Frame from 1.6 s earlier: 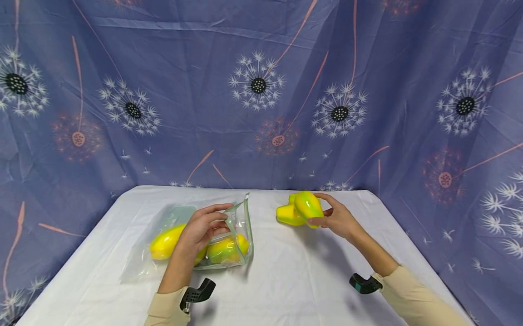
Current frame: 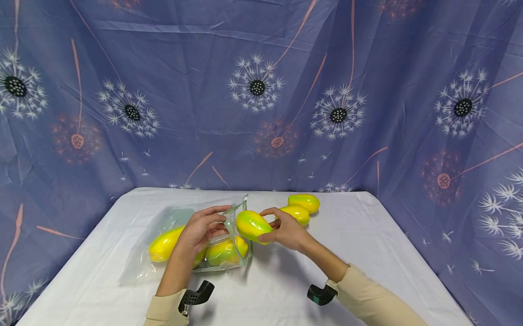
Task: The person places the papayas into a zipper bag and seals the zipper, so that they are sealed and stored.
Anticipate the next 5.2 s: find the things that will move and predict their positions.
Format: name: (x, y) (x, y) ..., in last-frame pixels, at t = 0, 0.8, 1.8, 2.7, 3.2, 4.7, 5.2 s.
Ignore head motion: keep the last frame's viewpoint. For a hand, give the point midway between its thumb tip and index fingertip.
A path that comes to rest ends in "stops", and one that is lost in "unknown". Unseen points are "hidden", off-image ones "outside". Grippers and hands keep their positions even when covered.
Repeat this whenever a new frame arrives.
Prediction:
yellow-green papaya: (254, 226) (247, 225) (239, 223) (227, 224) stops
right hand: (258, 229) (251, 228) (244, 224) (237, 225) (242, 225) (300, 214) (298, 216)

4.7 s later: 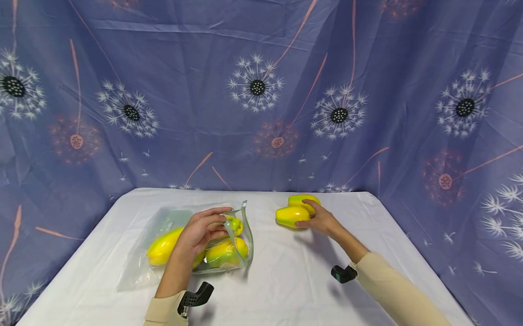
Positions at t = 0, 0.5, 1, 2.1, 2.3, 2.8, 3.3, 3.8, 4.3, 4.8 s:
yellow-green papaya: (293, 216) (292, 217) (293, 217) (281, 219) (278, 221) (270, 228) (262, 230) (259, 232) (253, 234) (249, 233)
right hand: (300, 214) (299, 216) (299, 219) (288, 220) (285, 221) (276, 230) (268, 232) (264, 233) (259, 235) (256, 234)

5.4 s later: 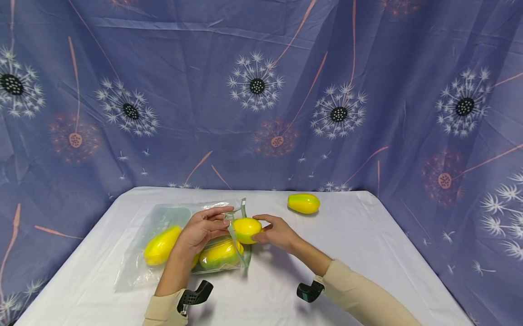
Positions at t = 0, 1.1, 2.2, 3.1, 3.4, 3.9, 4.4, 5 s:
yellow-green papaya: (244, 230) (236, 226) (231, 227) stops
right hand: (251, 230) (243, 228) (239, 230) (255, 227) (271, 223) (295, 212) (314, 208) (314, 204)

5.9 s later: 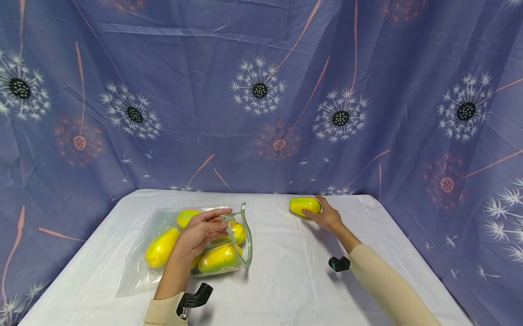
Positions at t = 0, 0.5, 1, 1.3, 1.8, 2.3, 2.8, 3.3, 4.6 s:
yellow-green papaya: (306, 207) (305, 207) (305, 207) (305, 208) (298, 207) (285, 213) (275, 221) (268, 229) (261, 237)
right hand: (312, 204) (312, 206) (312, 207) (311, 208) (304, 207) (291, 213) (280, 223) (272, 230) (265, 236)

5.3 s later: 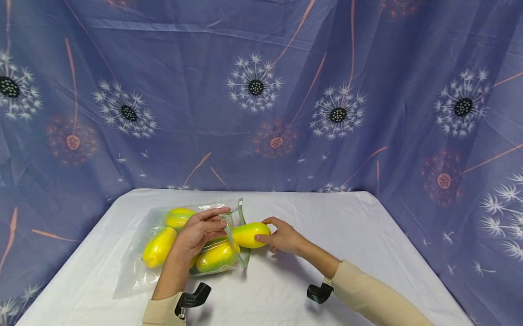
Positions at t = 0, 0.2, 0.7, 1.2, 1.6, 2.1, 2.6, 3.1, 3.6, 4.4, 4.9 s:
yellow-green papaya: (251, 235) (248, 236) (244, 234) (240, 233) (238, 233) (234, 234) (234, 234) (233, 234) (233, 234) (228, 233) (226, 232)
right hand: (257, 234) (256, 234) (251, 234) (246, 234) (243, 235) (239, 236) (238, 237) (238, 235) (238, 238) (237, 240) (237, 244)

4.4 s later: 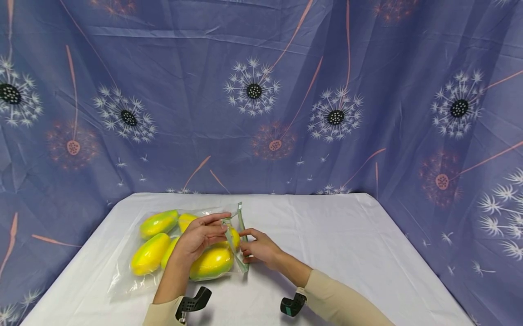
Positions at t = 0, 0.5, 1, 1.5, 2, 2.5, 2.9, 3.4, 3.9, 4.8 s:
left hand: (227, 222) (227, 223) (227, 223) (229, 223) (236, 228) (242, 232) (244, 229) (247, 204) (250, 202) (245, 209)
right hand: (236, 242) (237, 247) (235, 250) (242, 242) (256, 235) (259, 232) (261, 231) (263, 228) stops

